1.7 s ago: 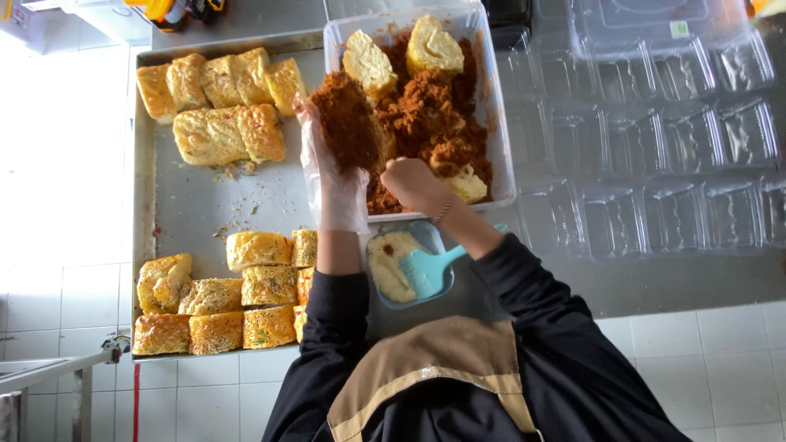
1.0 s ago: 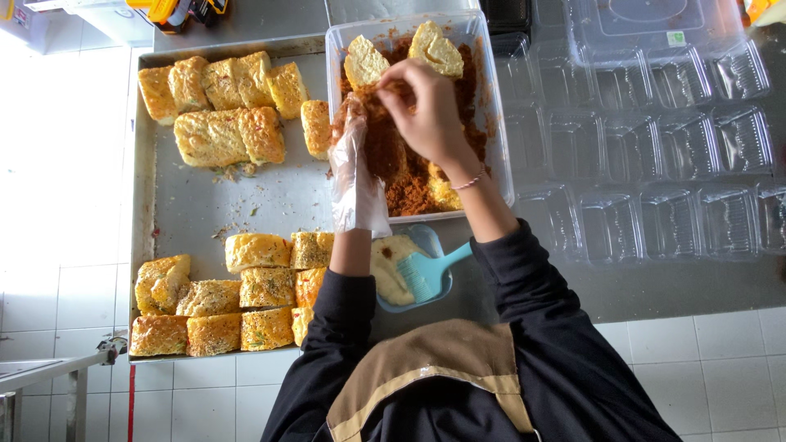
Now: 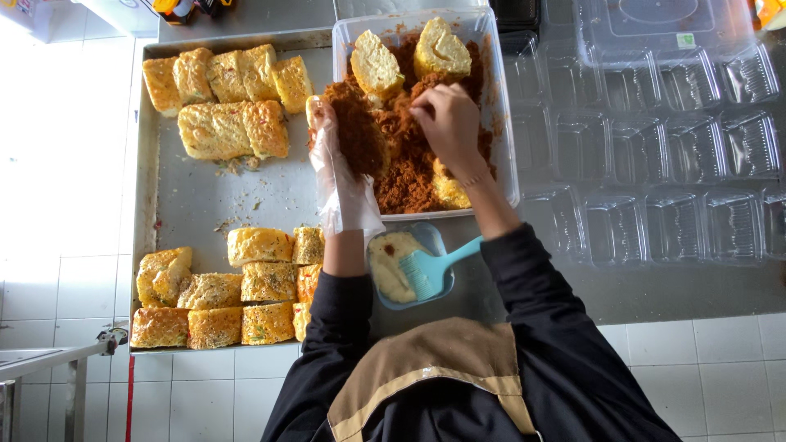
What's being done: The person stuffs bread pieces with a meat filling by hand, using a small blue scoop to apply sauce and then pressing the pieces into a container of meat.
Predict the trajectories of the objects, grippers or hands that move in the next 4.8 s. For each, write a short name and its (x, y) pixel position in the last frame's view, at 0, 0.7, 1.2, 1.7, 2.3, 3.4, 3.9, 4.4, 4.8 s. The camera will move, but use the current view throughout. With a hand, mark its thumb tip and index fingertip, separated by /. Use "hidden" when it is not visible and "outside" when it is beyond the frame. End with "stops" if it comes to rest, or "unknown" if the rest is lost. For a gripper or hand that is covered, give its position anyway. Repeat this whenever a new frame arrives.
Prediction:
floss-coated bread piece: (356, 128) (355, 135) (385, 142) (433, 110) (552, 195) (547, 220) stops
left hand: (322, 116)/(332, 98) (325, 123)/(342, 107) (362, 120)/(378, 107) (389, 110)/(405, 82) (333, 115)/(342, 86) (397, 189)/(393, 193) (386, 179)/(384, 184) (398, 180)/(390, 191) (386, 181)/(390, 181)
right hand: (409, 102)/(411, 105) (396, 96)/(394, 100) (378, 104)/(379, 100) (440, 97)/(450, 58) (546, 186)/(574, 168) (553, 180)/(575, 164) (562, 180)/(578, 165) (568, 180)/(577, 168) (573, 180)/(577, 170)

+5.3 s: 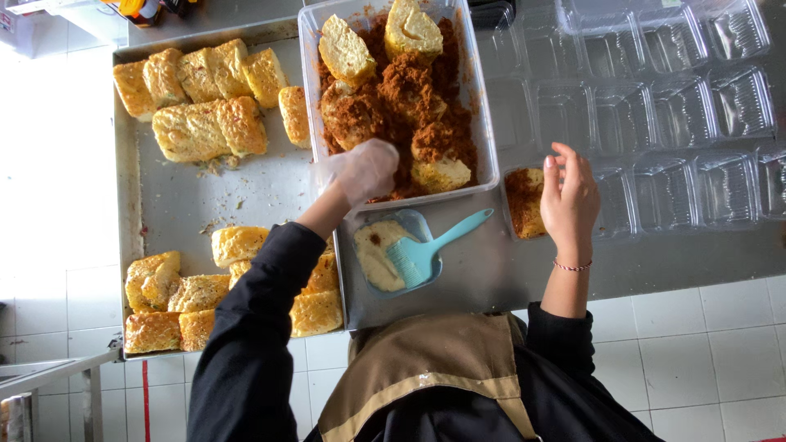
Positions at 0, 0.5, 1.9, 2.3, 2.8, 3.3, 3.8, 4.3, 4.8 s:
left hand: (381, 173)/(376, 172) (391, 175)/(394, 173) (445, 145)/(448, 129) (426, 144)/(444, 116) (445, 150)/(454, 122) (438, 147)/(448, 138) (448, 153)/(435, 133) (421, 128)/(426, 116) (448, 145)/(454, 119)
right hand: (550, 158)/(555, 148) (547, 162)/(551, 150) (459, 147)/(458, 125) (457, 152)/(455, 138) (463, 152)/(461, 131) (464, 162)/(466, 142) (458, 159)/(465, 137) (447, 133)/(445, 117) (459, 159)/(457, 138)

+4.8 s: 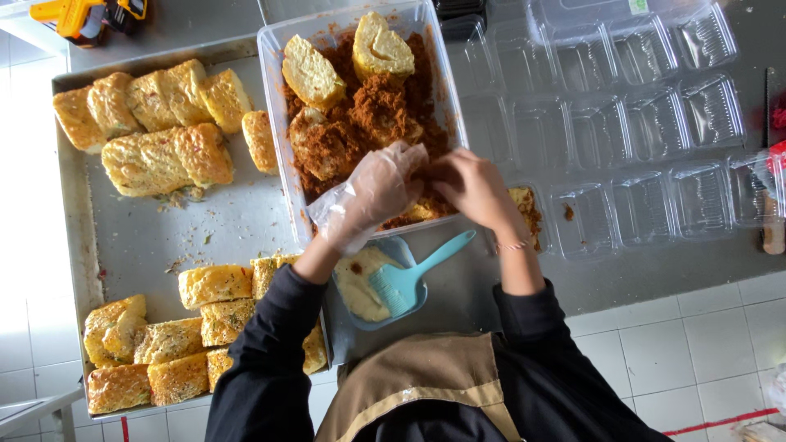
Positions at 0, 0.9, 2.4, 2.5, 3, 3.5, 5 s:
left hand: (422, 179)/(426, 153) (410, 169)/(394, 148) (383, 187)/(372, 158) (386, 180)/(384, 157) (396, 169)/(393, 158) (390, 186)/(390, 169) (420, 185)/(410, 171)
right hand: (434, 189)/(431, 169) (432, 165)/(429, 139) (416, 181)/(410, 169) (407, 179)/(402, 171) (407, 172)/(401, 163) (412, 189)/(408, 174) (433, 179)/(425, 165)

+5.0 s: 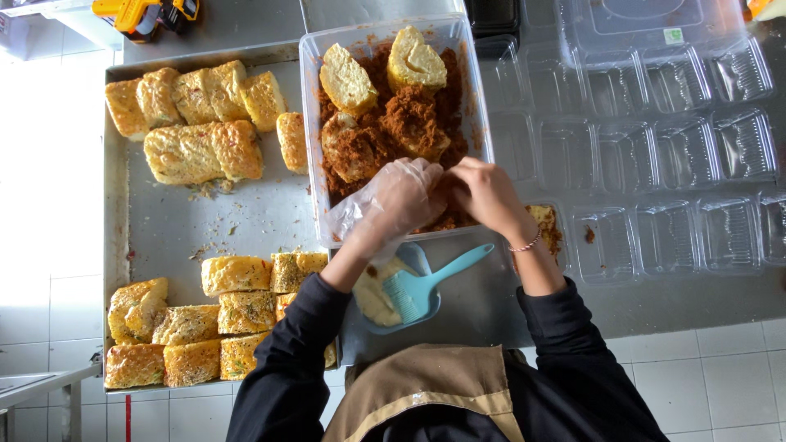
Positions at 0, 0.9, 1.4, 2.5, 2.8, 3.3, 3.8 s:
left hand: (444, 193)/(435, 179) (422, 164)/(423, 161) (391, 190)/(392, 185) (420, 201)/(417, 185) (433, 194)/(426, 187) (419, 193)/(419, 175) (414, 183)/(415, 175)
right hand: (456, 189)/(449, 174) (459, 179)/(445, 170) (442, 192)/(440, 184) (437, 189)/(440, 182) (445, 198)/(445, 189) (449, 188)/(451, 180) (443, 184)/(442, 177)

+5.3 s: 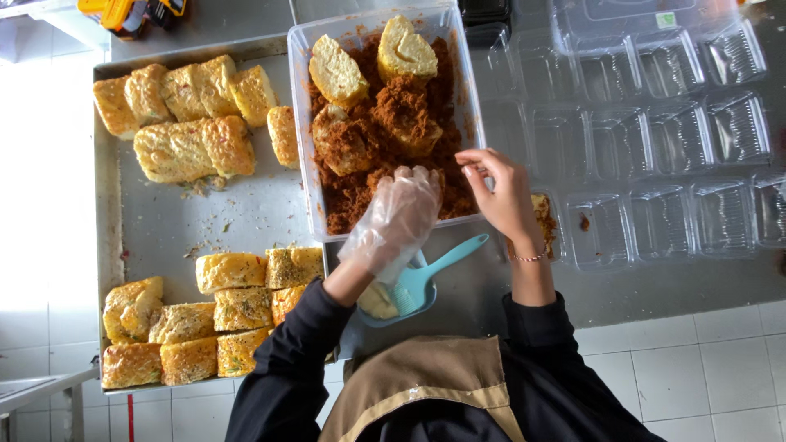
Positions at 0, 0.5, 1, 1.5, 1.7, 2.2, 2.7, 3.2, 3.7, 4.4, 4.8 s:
floss-coated bread piece: (421, 190) (418, 190) (417, 190) (405, 171) (409, 168) (363, 180) (352, 179) (366, 177) (372, 183) (363, 181) (365, 159)
left hand: (427, 201)/(430, 174) (434, 182)/(385, 148) (418, 188)/(404, 177) (364, 170)/(380, 153) (359, 169)/(368, 148) (322, 169)/(346, 152) (307, 171)/(337, 154) (343, 176)/(345, 154) (342, 174)/(365, 160) (342, 172)/(369, 163) (356, 173)/(343, 146)
right hand: (466, 167)/(460, 156) (454, 186)/(447, 161) (453, 186)/(451, 147) (407, 206)/(451, 140) (410, 200)/(482, 128) (413, 186)/(422, 153) (397, 215)/(418, 203) (391, 155)/(375, 134) (370, 172)/(357, 161) (371, 168)/(372, 163) (379, 128)/(379, 123)

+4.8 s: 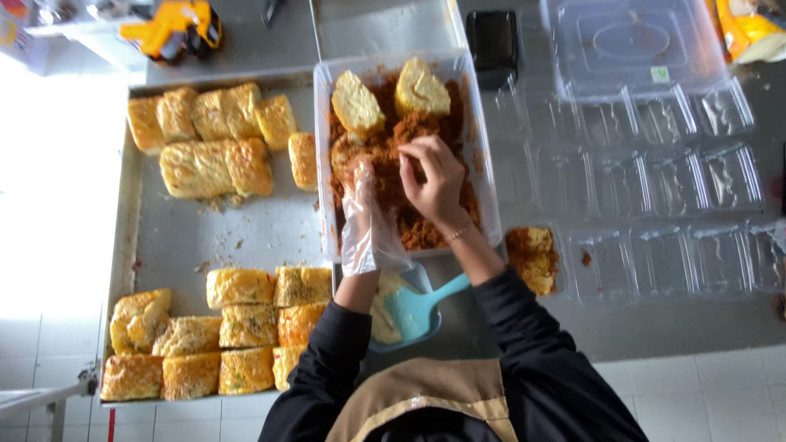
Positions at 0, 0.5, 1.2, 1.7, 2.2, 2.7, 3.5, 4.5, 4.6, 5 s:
floss-coated bread piece: (386, 177) (386, 170) (378, 171) (382, 175) (383, 171) (390, 178) (397, 173) (380, 176) (374, 170) (386, 156)
left hand: (374, 191)/(363, 167) (357, 177)/(357, 153) (341, 164)/(381, 162) (355, 165)/(366, 150) (350, 162)/(367, 153) (372, 166)/(384, 158) (360, 175)/(366, 158) (356, 173)/(365, 157) (349, 172)/(359, 156) (361, 164)/(359, 152)
right hand: (402, 150)/(402, 146) (396, 152)/(398, 141) (372, 182)/(373, 169) (379, 154)/(382, 151) (410, 152)/(408, 148) (394, 163)/(385, 156) (426, 147)/(420, 143) (384, 185)/(376, 165) (389, 188)/(390, 152) (411, 182)/(436, 126)

